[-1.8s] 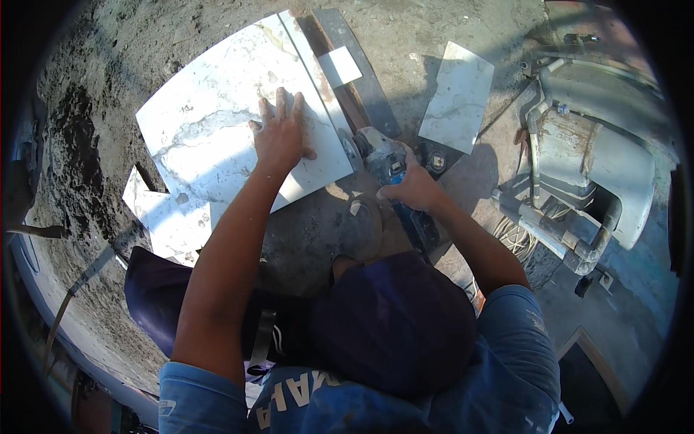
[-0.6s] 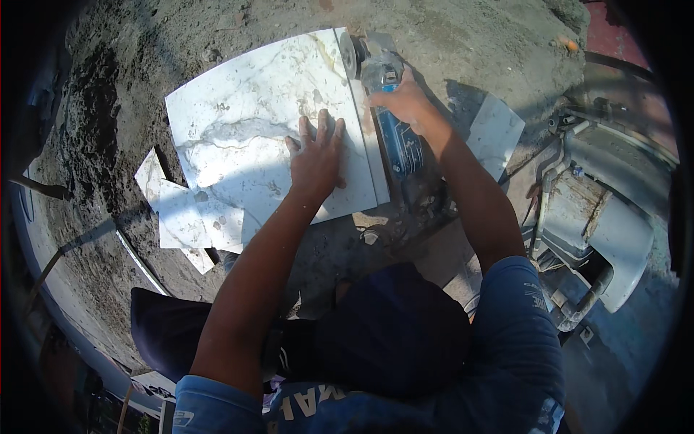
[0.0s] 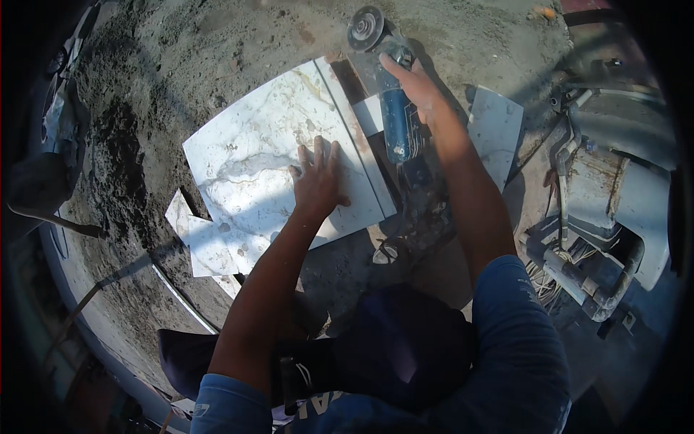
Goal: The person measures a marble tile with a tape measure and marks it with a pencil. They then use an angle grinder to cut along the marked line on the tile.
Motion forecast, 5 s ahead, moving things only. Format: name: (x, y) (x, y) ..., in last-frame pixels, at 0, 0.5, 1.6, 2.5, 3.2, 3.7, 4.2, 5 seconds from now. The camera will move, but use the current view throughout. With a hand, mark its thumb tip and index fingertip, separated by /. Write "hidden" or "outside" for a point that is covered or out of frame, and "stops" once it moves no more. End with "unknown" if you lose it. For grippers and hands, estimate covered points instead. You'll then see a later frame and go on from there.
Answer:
blue angle grinder: (393, 100) (469, 192) (475, 202) (486, 204) (474, 170) (448, 138) (501, 134) (448, 107)
large white marble tile: (278, 166) (280, 164) (256, 169) stops
narrow grooved marble tile: (359, 136) (359, 136) (365, 137) (375, 134) (377, 128) (377, 128) (381, 122) (373, 136)
left hand: (347, 205)/(338, 144) (346, 223)/(360, 174) (396, 167)/(342, 164) (379, 166)/(356, 168) (479, 229)/(455, 203) (472, 218)/(429, 170) (421, 203)/(403, 168) (391, 171)/(363, 145)
right hand: (388, 60)/(398, 62) (501, 175)/(463, 181) (491, 195)/(468, 195) (491, 206)/(479, 193) (464, 194)/(453, 173) (422, 189)/(444, 145) (471, 170)/(488, 144) (429, 139)/(443, 115)

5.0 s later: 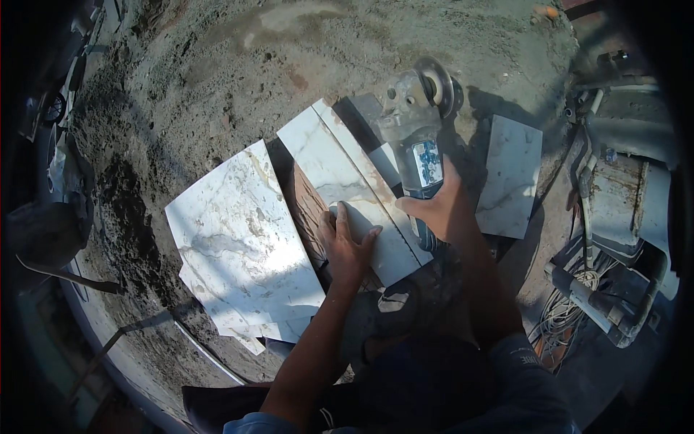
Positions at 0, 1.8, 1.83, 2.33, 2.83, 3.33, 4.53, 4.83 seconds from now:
blue angle grinder: (421, 154) (305, 143) stops
narrow grooved marble tile: (354, 190) (362, 230) (362, 230) (362, 230) (362, 230) (362, 230) (352, 216) (351, 218)
left hand: (373, 231)/(339, 207) (316, 155)/(308, 139) (316, 156)/(308, 140) (315, 154)/(310, 140) (315, 154)/(309, 140) (307, 151)/(309, 142) (386, 279)/(362, 233) (386, 277)/(361, 233)
right hand: (398, 202)/(418, 163) (315, 170)/(329, 150) (315, 170)/(328, 149) (316, 169)/(329, 148) (316, 170)/(332, 152) (313, 177)/(334, 150) (312, 182)/(331, 145) (310, 182)/(330, 147)

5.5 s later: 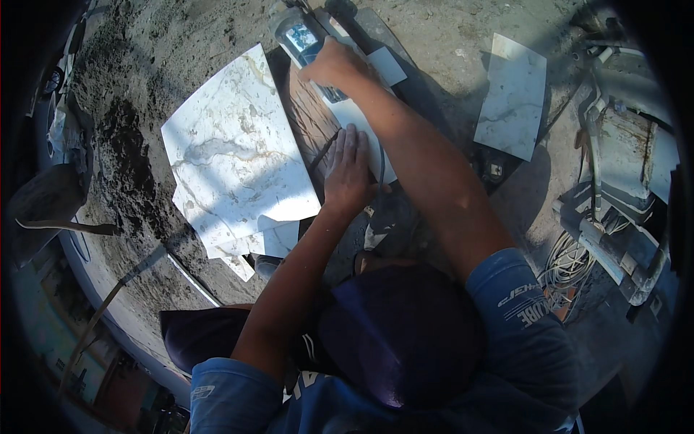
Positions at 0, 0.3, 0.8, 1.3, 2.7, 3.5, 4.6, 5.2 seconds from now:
blue angle grinder: (305, 44) (305, 46) (307, 47) (309, 49) (313, 56) (318, 60) (324, 68) (327, 71)
right hand: (307, 78)/(329, 51) (308, 78)/(330, 50) (309, 81)/(332, 52) (311, 84)/(335, 55) (315, 90)/(340, 60) (322, 98)/(346, 66) (329, 106)/(350, 74) (330, 107)/(353, 71)

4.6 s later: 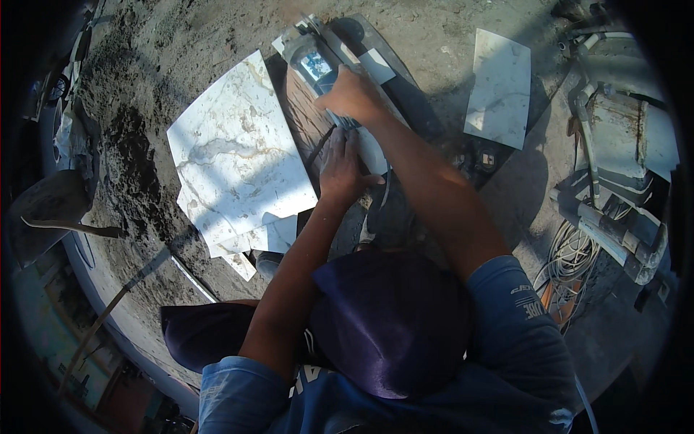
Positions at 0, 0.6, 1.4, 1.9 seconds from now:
right hand: (324, 105)/(343, 75) (324, 106)/(345, 72) (331, 111)/(352, 77) (334, 114)/(354, 79)

